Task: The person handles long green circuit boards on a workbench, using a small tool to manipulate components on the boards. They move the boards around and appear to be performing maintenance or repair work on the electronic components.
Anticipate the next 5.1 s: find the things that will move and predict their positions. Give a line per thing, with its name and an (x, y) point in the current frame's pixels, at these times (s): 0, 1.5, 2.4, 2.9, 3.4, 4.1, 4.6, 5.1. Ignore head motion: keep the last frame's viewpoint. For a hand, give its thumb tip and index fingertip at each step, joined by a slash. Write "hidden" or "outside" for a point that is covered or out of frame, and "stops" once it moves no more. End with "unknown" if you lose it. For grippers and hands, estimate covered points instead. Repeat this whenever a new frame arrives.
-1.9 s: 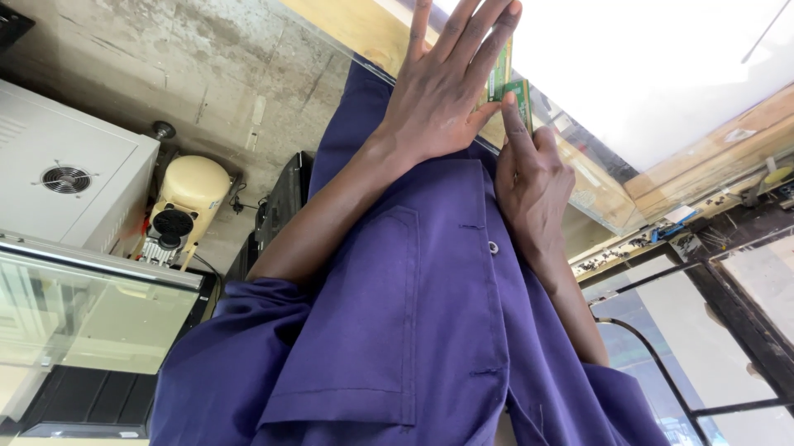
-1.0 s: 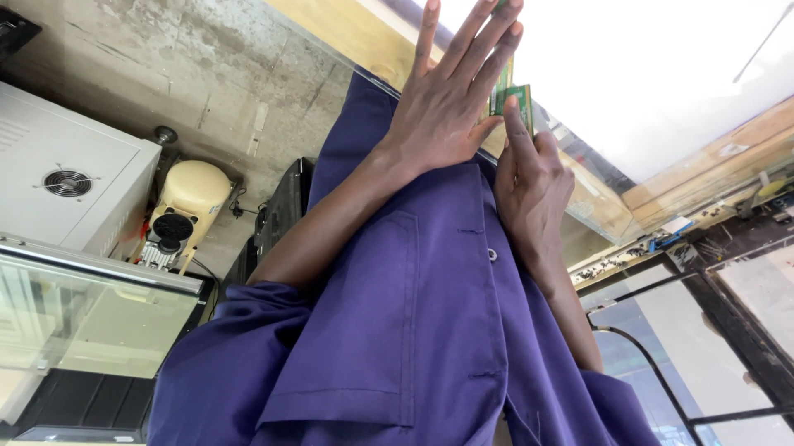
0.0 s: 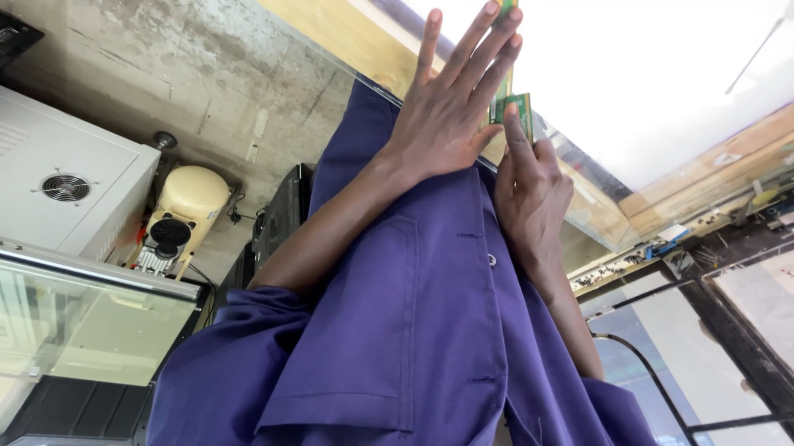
long dark green circuit board strip: (524, 115) (524, 103) (523, 97) (532, 130) (528, 135) (525, 116) (527, 110) (526, 103)
right hand: (519, 145)/(514, 104) (520, 141)/(516, 98) (516, 133)/(516, 92) (533, 150)/(538, 118) (517, 150)/(522, 117) (517, 144)/(516, 107) (518, 137)/(519, 98) (517, 131)/(518, 91)

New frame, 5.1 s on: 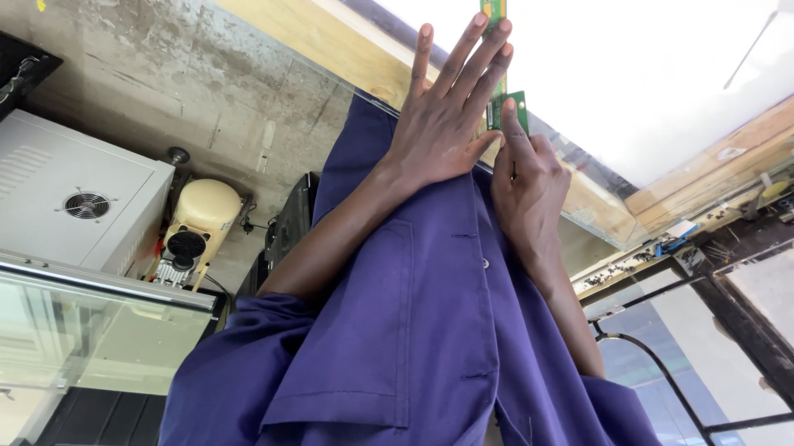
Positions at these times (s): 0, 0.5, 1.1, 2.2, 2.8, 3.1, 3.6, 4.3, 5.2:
long green circuit board with gold edge and white label: (501, 82) (496, 19) (502, 80) stops

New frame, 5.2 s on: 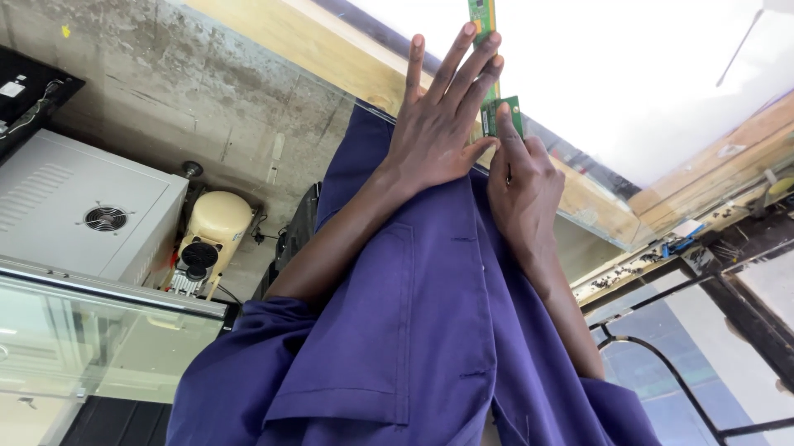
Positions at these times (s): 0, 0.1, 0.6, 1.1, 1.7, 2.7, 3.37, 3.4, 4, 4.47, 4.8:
long dark green circuit board strip: (515, 115) (514, 113) (515, 114) (515, 136) (515, 133) (517, 125) (515, 111) (514, 111) (515, 110) (515, 118) (515, 131)
right hand: (507, 143)/(505, 107) (507, 143)/(506, 108) (506, 145)/(507, 111) (508, 163)/(509, 130) (509, 164)/(508, 132) (510, 152)/(508, 119) (506, 142)/(506, 104) (506, 140)/(506, 104) (505, 139)/(506, 102) (507, 147)/(507, 114) (508, 157)/(506, 123)

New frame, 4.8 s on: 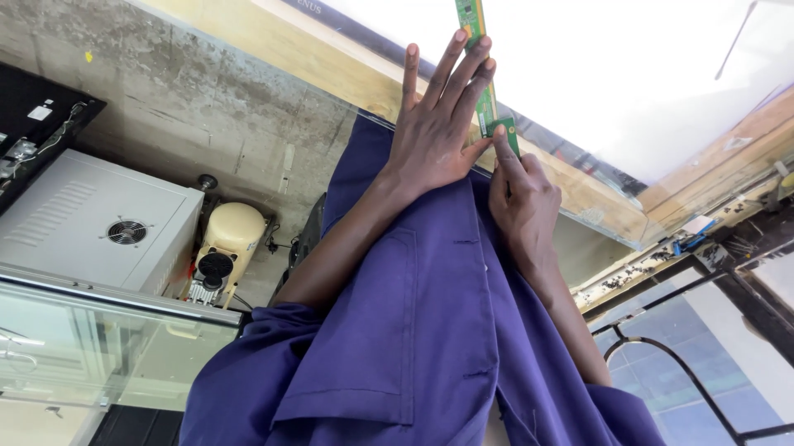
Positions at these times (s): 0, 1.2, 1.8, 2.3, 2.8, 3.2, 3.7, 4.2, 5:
long dark green circuit board strip: (511, 135) (513, 136) (514, 138) (510, 123) (506, 109) (507, 111) (506, 106) (506, 103) (500, 170)
left hand: (508, 133)/(493, 58) (509, 134)/(492, 57) (512, 132)/(491, 57) (501, 131)/(487, 54) (503, 131)/(485, 56) (502, 129)/(487, 52) (503, 130)/(485, 54) (510, 128)/(486, 50) (492, 127)/(491, 58)
right hand: (506, 161)/(502, 128) (510, 164)/(505, 131) (510, 163)/(504, 130) (506, 150)/(499, 117) (502, 139)/(494, 105) (502, 139)/(495, 104) (502, 136)/(493, 100) (501, 133)/(495, 96) (501, 187)/(507, 130)

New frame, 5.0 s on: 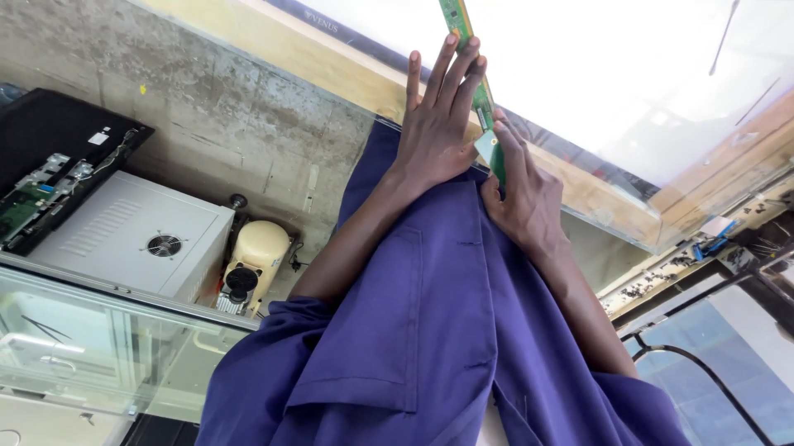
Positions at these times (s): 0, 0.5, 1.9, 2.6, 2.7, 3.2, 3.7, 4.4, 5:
long green circuit board with gold edge and white label: (481, 89) (480, 88) (476, 107) (475, 99) (476, 103) (478, 96) stops
long dark green circuit board strip: (496, 159) (570, 247) (512, 181) (501, 142) (501, 135) (500, 139) (500, 133) (498, 123) (488, 127)
left hand: (489, 121)/(483, 56) (502, 125)/(481, 58) (500, 149)/(479, 70) (499, 148)/(477, 61) (497, 149)/(476, 62) (502, 148)/(477, 62) (506, 144)/(478, 61) (511, 144)/(479, 62) (511, 141)/(481, 64)
right hand: (499, 176)/(500, 120) (512, 190)/(490, 138) (505, 166)/(502, 142) (506, 156)/(504, 132) (509, 154)/(505, 128) (504, 158)/(501, 134) (505, 152)/(500, 126) (501, 140)/(497, 113) (502, 137)/(497, 111)

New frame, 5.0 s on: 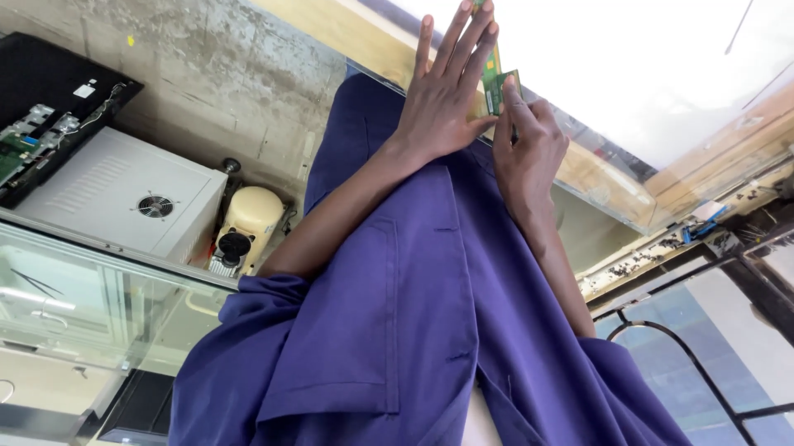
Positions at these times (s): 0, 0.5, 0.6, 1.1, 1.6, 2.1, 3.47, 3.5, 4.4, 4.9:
long dark green circuit board strip: (499, 94) (497, 87) (500, 93) (505, 94) (502, 93) (509, 105) (512, 92) (511, 92) (523, 119) (518, 107)
right hand: (511, 106)/(509, 78) (509, 107)/(506, 76) (508, 106)/(507, 76) (510, 115)/(511, 85) (509, 111)/(508, 84) (512, 124)/(511, 95) (510, 112)/(510, 82) (510, 112)/(510, 84) (515, 118)/(526, 84) (515, 131)/(509, 100)

